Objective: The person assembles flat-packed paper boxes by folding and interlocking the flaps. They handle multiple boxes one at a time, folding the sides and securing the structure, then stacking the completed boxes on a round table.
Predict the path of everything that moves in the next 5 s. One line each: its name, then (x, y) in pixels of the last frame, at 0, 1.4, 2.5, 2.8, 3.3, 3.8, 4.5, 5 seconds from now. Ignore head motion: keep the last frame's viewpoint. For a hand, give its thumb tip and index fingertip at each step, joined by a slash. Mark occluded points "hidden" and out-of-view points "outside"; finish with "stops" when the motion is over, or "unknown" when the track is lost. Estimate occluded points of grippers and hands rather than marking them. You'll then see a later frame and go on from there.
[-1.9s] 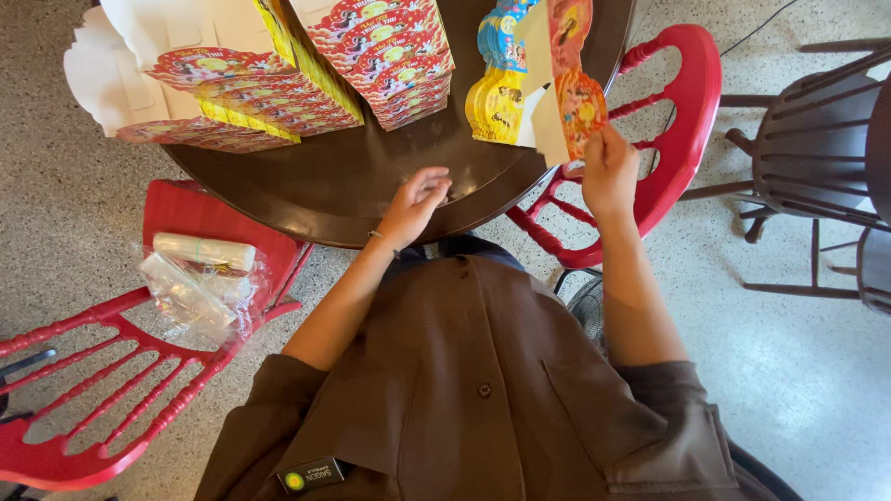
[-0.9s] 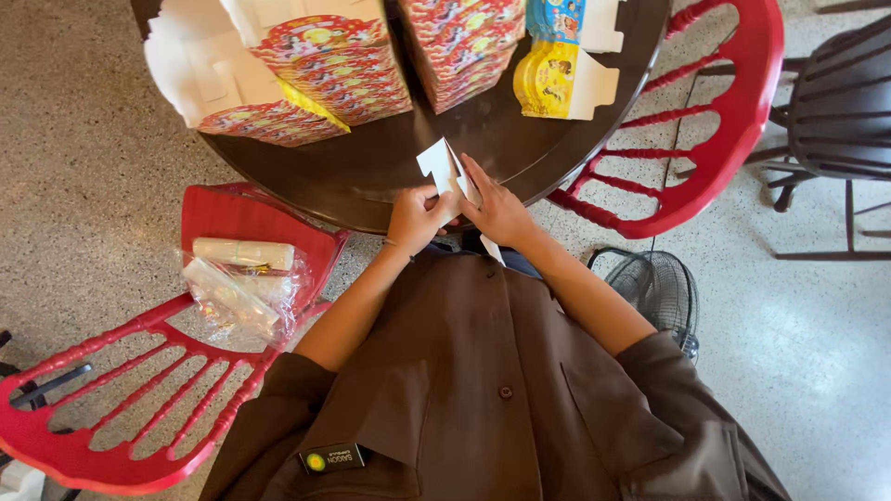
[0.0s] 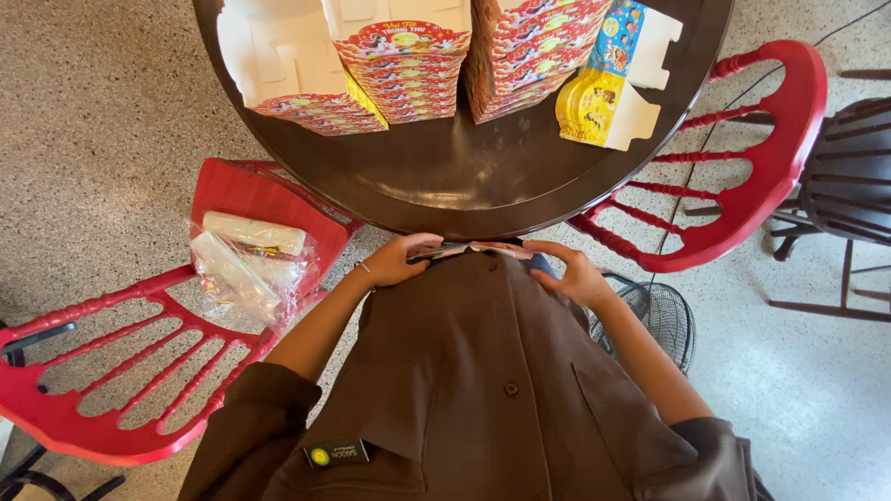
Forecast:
colorful printed paper box: (471, 249) (478, 181) (475, 177) (470, 177) stops
left hand: (427, 266)/(442, 240) (448, 202)/(459, 174) (437, 164)/(425, 136) (452, 188)/(432, 158) (459, 186)/(426, 150) (460, 178)/(418, 150) (458, 174)/(431, 130) (455, 186)/(442, 138)
right hand: (535, 275)/(530, 246) (515, 192)/(505, 169) (519, 150)/(521, 136) (492, 185)/(505, 188) (487, 178)/(516, 194) (496, 169)/(512, 185) (504, 164)/(512, 173) (487, 191)/(487, 195)

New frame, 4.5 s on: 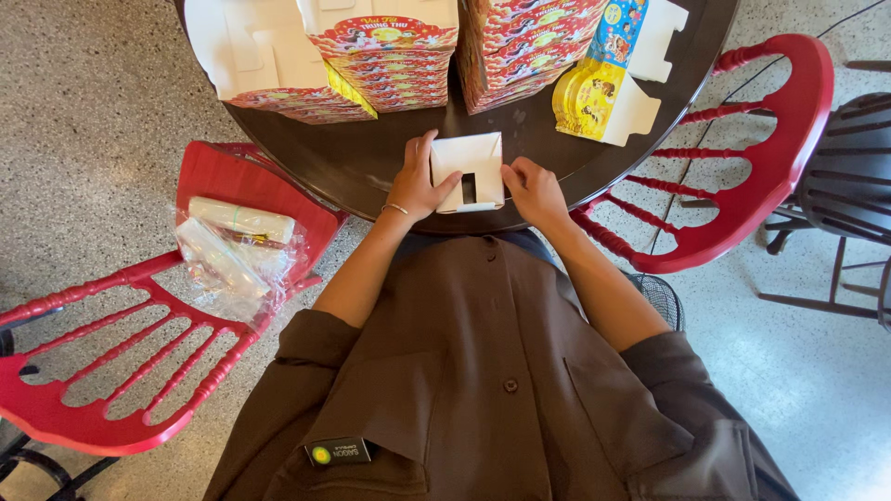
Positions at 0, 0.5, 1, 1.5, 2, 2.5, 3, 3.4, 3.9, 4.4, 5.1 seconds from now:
colorful printed paper box: (466, 173) (467, 178) (469, 176) (472, 185) (476, 204) (483, 201) (482, 208) (487, 226) (482, 231) (484, 233) (256, 23)
left hand: (457, 176)/(430, 131) (454, 189)/(441, 140) (449, 208)/(437, 140) (444, 213)/(443, 154) (448, 196)/(436, 164) (446, 173)/(460, 168) (446, 177)/(457, 164) (443, 197)/(453, 176) (444, 224)/(473, 204) (441, 226)/(476, 205) (163, 165)/(158, 90)
right hand: (504, 168)/(512, 176) (486, 195)/(486, 199) (483, 190)/(491, 196) (484, 188)/(490, 176) (500, 189)/(507, 162) (514, 179)/(513, 148) (506, 189)/(518, 148) (507, 204)/(517, 161) (495, 217)/(503, 172) (502, 219)/(512, 171) (248, 131)/(221, 119)

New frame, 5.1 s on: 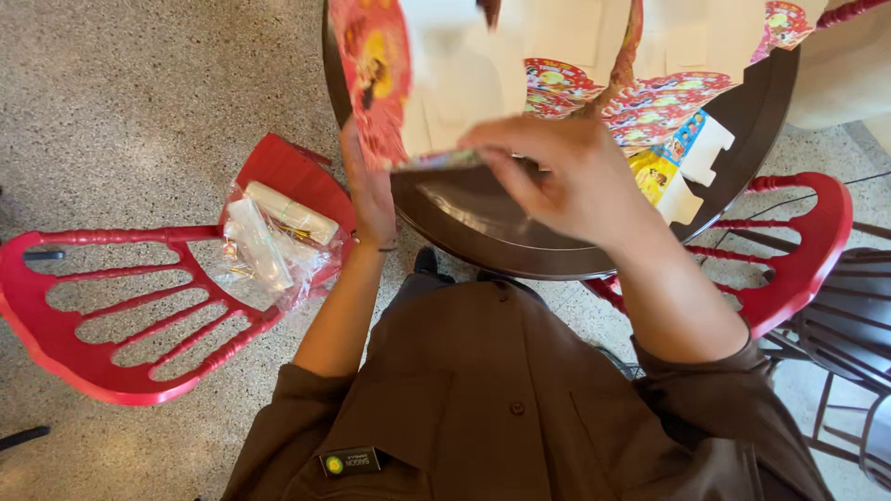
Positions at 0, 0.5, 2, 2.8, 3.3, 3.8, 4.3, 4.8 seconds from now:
colorful printed paper box: (439, 81) (397, 25) (464, 46) stops
colorful printed paper box: (682, 164) (682, 164) (682, 164) (682, 164) (682, 164) (676, 160) (776, 189) (753, 231)
flat colorful printed paper box: hidden hidden hidden hidden hidden hidden (772, 192) (735, 233)
left hand: (358, 165)/(362, 107) (397, 102)/(347, 39) (509, 218)/(511, 215) (527, 228)/(529, 224) (520, 233)/(523, 229) (515, 230)/(518, 227) (596, 242)/(592, 218) (679, 268)/(667, 232)
right hand: (495, 159)/(486, 145) (409, 61)/(405, 51) (612, 188)/(657, 172) (607, 194)/(646, 176) (608, 195)/(651, 177) (624, 193)/(639, 178) (751, 238)/(724, 243) (682, 287)/(683, 271)

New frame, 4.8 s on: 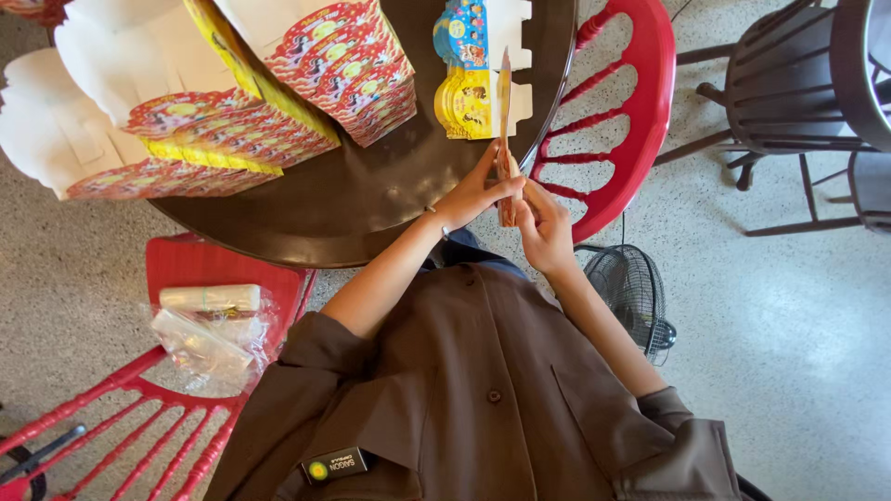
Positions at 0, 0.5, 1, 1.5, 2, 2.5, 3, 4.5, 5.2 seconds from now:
colorful printed paper box: (505, 139) (534, 140) (474, 154) (463, 176) (455, 218) (400, 248) (373, 239) (337, 284) (350, 276)
flat colorful printed paper box: (507, 142) (547, 139) (542, 88) (519, 61) (502, 65) stops
left hand: (516, 186)/(504, 146) (527, 193)/(526, 146) (458, 204)/(468, 166) (431, 231)/(428, 218) (414, 265)/(421, 253) (378, 284)/(374, 279) (358, 281)/(358, 276) (300, 268)/(316, 258) (304, 267)/(319, 249)
right hand: (523, 207)/(518, 188) (551, 178)/(527, 158) (580, 126)/(566, 104) (524, 127)/(515, 101) (472, 236)/(462, 222) (444, 263)/(438, 252) (424, 258)/(418, 259) (371, 255)/(345, 225) (384, 264)/(371, 228)

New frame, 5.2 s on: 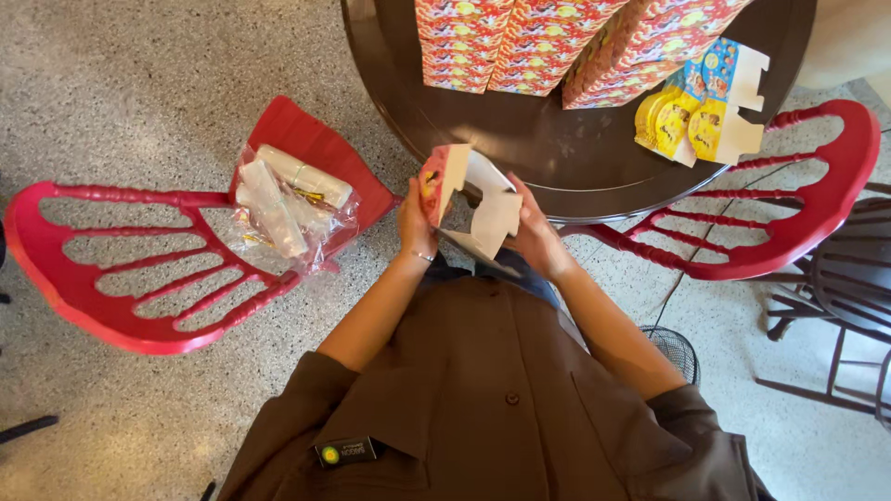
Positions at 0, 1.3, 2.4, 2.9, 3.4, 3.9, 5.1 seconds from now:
colorful printed paper box: (471, 206) (536, 186) (531, 195) (530, 193) (531, 196) (526, 192) (536, 187)
left hand: (411, 181)/(430, 174) (465, 174)/(490, 184) (494, 182)/(498, 148) (496, 186)/(504, 181) (499, 189)/(521, 161) (514, 212)/(509, 192) (518, 175)/(532, 170)
right hand: (527, 208)/(510, 178) (582, 163)/(569, 154) (560, 194)/(577, 166) (570, 200)/(558, 189) (555, 198)/(560, 173) (583, 199)/(582, 184) (549, 210)/(546, 208)

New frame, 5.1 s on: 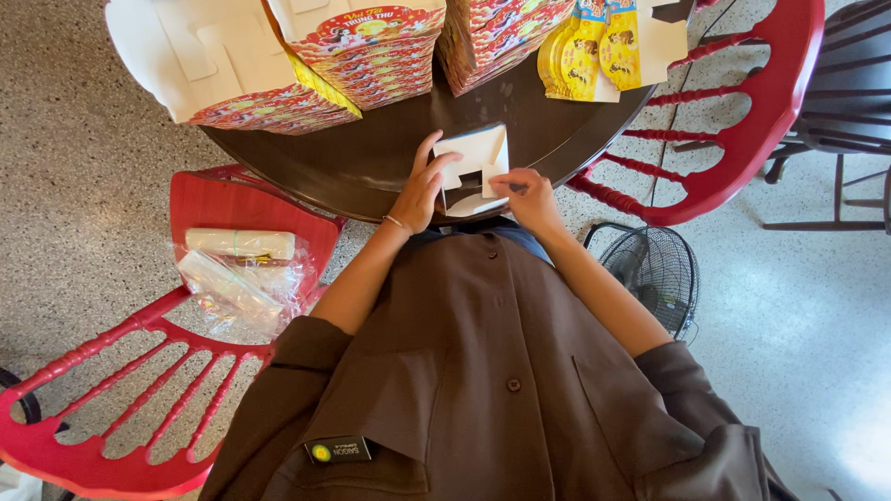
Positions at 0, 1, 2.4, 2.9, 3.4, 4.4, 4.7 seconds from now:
colorful printed paper box: (471, 171) (465, 165) (463, 154) (476, 153) (462, 154) (463, 153) (451, 177)
left hand: (441, 175)/(457, 158) (467, 177)/(417, 127) (441, 173)/(421, 130) (455, 142)/(430, 109) (424, 136)/(411, 116) (428, 147)/(424, 137) (432, 167)/(422, 153)
right hand: (495, 186)/(494, 183) (489, 167)/(514, 186) (514, 163)/(508, 145) (495, 139)/(505, 100) (476, 138)/(482, 97) (476, 158)/(493, 171) (470, 171)/(488, 175)

